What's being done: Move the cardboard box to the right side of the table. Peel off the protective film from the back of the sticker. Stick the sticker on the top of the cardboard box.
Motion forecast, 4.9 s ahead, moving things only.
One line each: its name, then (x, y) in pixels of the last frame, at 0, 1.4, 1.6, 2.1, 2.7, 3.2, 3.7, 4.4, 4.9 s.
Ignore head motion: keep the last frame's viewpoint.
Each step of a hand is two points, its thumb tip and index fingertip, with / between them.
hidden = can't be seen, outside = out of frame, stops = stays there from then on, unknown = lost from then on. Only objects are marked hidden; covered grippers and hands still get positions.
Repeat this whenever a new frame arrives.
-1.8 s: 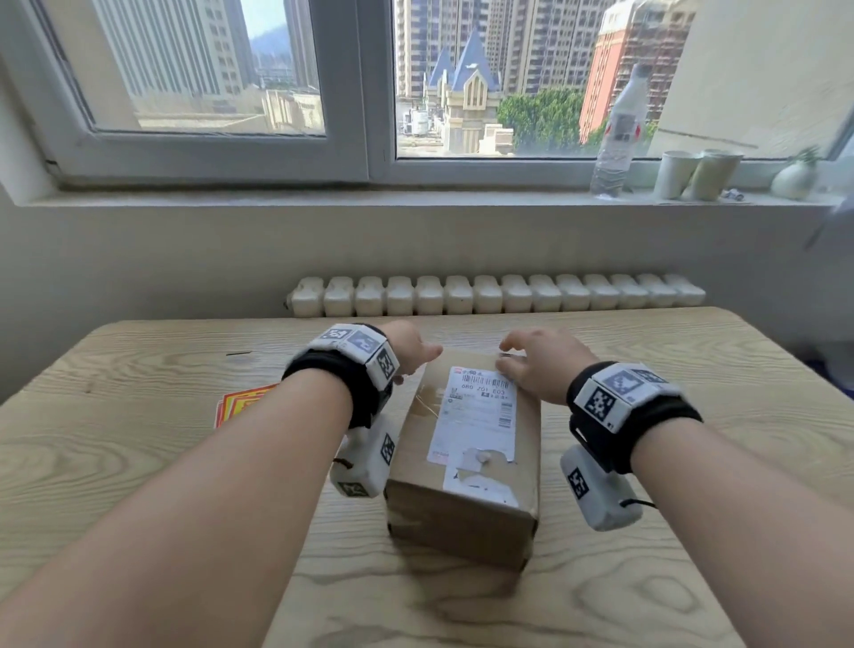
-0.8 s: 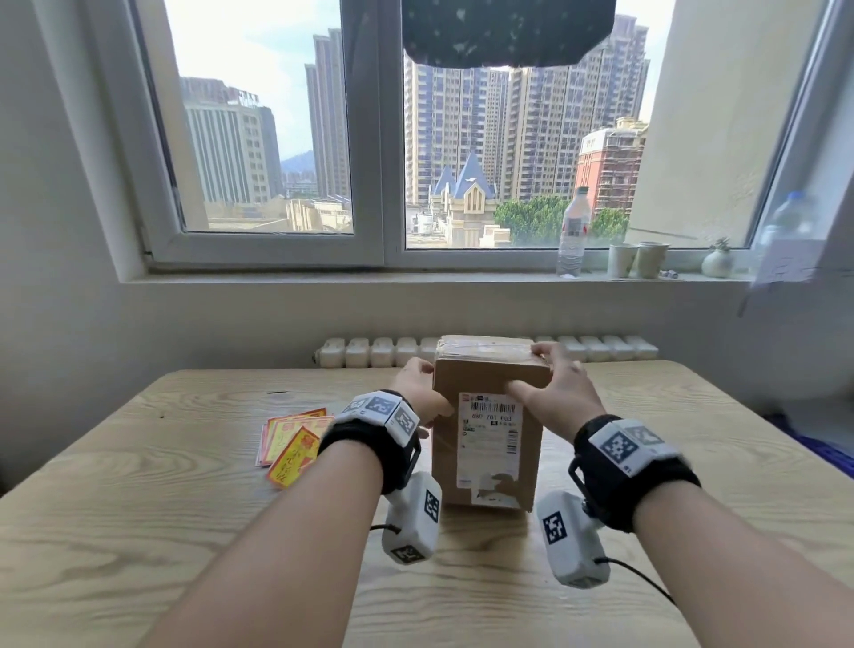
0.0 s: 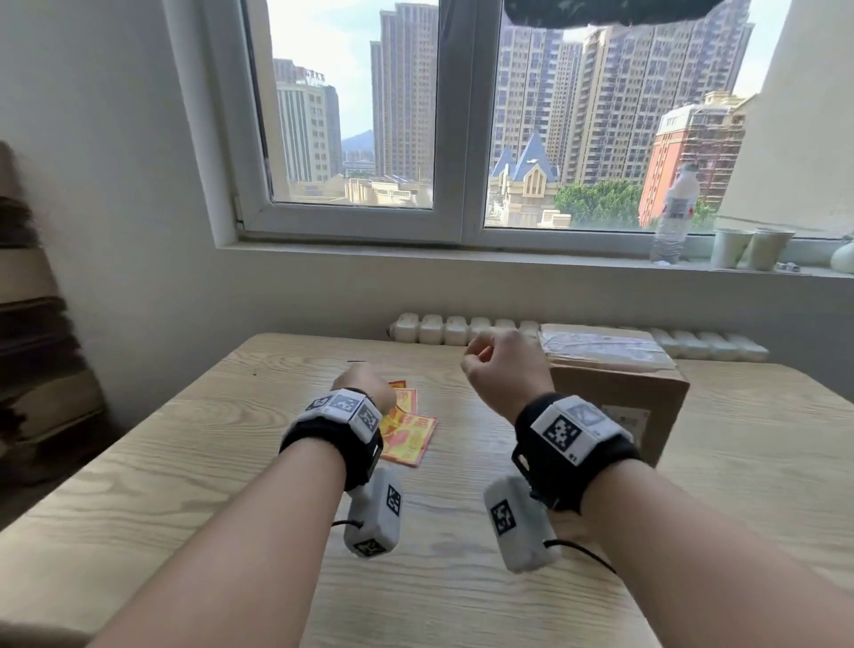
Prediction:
yellow and red fragile sticker: (407, 437) (466, 499) (481, 511) (492, 504) (477, 502) (456, 489) (473, 470) (501, 472) (510, 452)
white sticker backing film: hidden hidden hidden hidden hidden (459, 450) (430, 448) (409, 466) (462, 477)
left hand: (387, 396)/(388, 394) (441, 430)/(442, 440) (452, 441)/(451, 452) (456, 442)/(455, 451) (461, 458)/(478, 447) (463, 431)/(465, 433) (398, 409)/(399, 414) (422, 416)/(422, 413) (481, 442)/(480, 440)
right hand: (468, 354)/(461, 360) (457, 432)/(449, 434) (468, 444)/(458, 445) (469, 448)/(462, 443) (473, 456)/(479, 452) (484, 463)/(486, 458) (501, 471)/(505, 462) (521, 441)/(497, 385) (528, 431)/(513, 370)

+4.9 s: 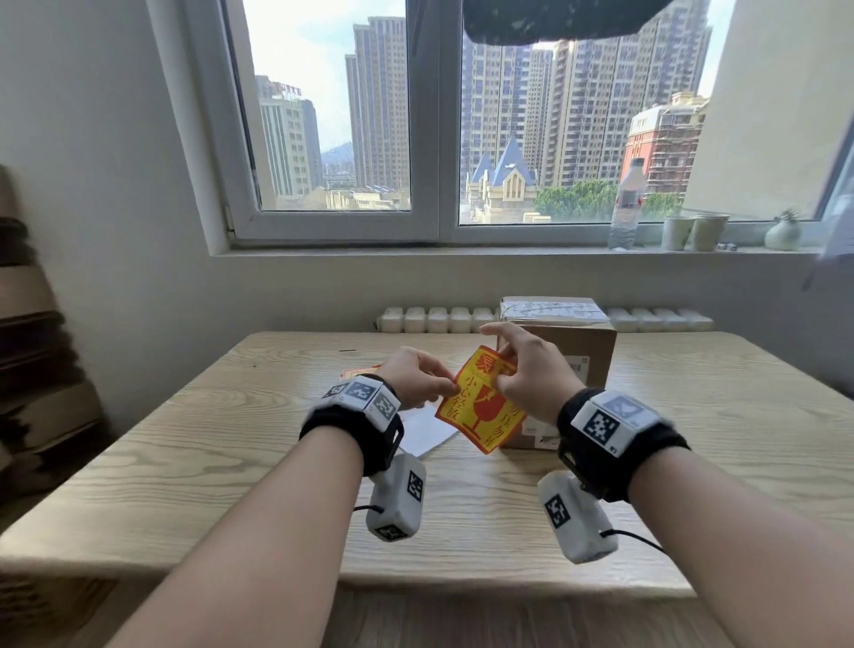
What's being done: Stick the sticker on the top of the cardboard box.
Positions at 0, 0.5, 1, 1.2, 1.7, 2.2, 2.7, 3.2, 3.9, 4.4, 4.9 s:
yellow and red fragile sticker: (483, 399) (505, 324) (561, 265) (562, 270) (556, 301) (553, 305) (548, 311) (544, 330) stops
left hand: (457, 388)/(457, 389) (468, 323)/(466, 320) (529, 289)/(528, 277) (536, 289)/(529, 279) (544, 310)/(534, 304) (554, 312)/(529, 305) (534, 322)/(485, 299) (523, 298)/(497, 316) (521, 298)/(535, 296) (509, 296)/(514, 306) (496, 304)/(505, 319)
right hand: (494, 375)/(480, 328) (537, 339)/(551, 298) (598, 288)/(592, 266) (599, 287)/(591, 269) (587, 314)/(579, 301) (556, 320)/(576, 302) (569, 316)/(594, 317) (566, 301)/(577, 315) (560, 303)/(541, 294) (566, 302)/(555, 299) (569, 303)/(560, 308)

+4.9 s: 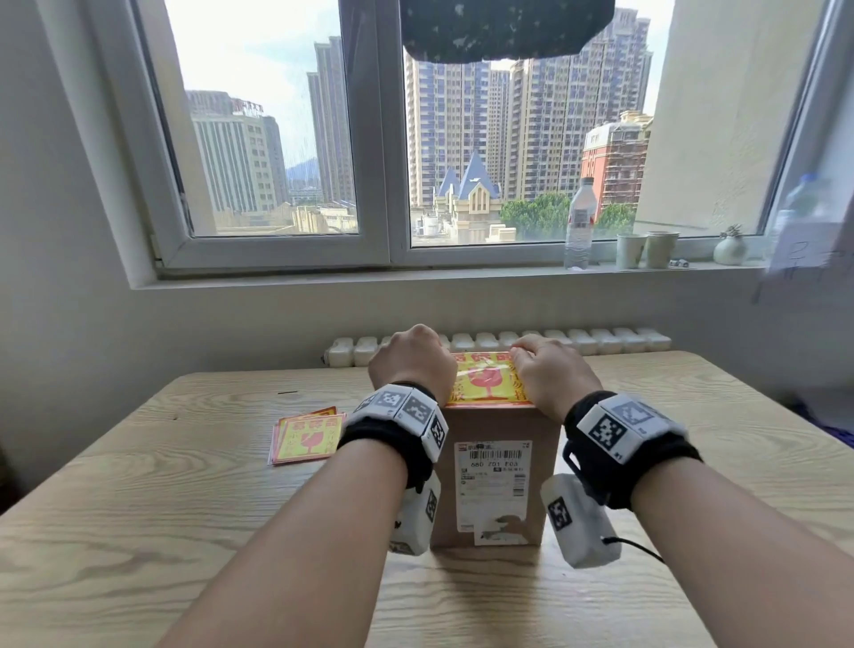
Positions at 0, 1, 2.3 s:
brown cardboard box: (491, 454) (489, 455) (472, 370)
yellow and red fragile sticker: (486, 378) (484, 361) (484, 361)
left hand: (434, 350)/(446, 364) (454, 460)/(447, 416) (455, 388)/(437, 365)
right hand: (516, 346)/(508, 349) (546, 443)/(523, 428) (504, 393)/(511, 373)

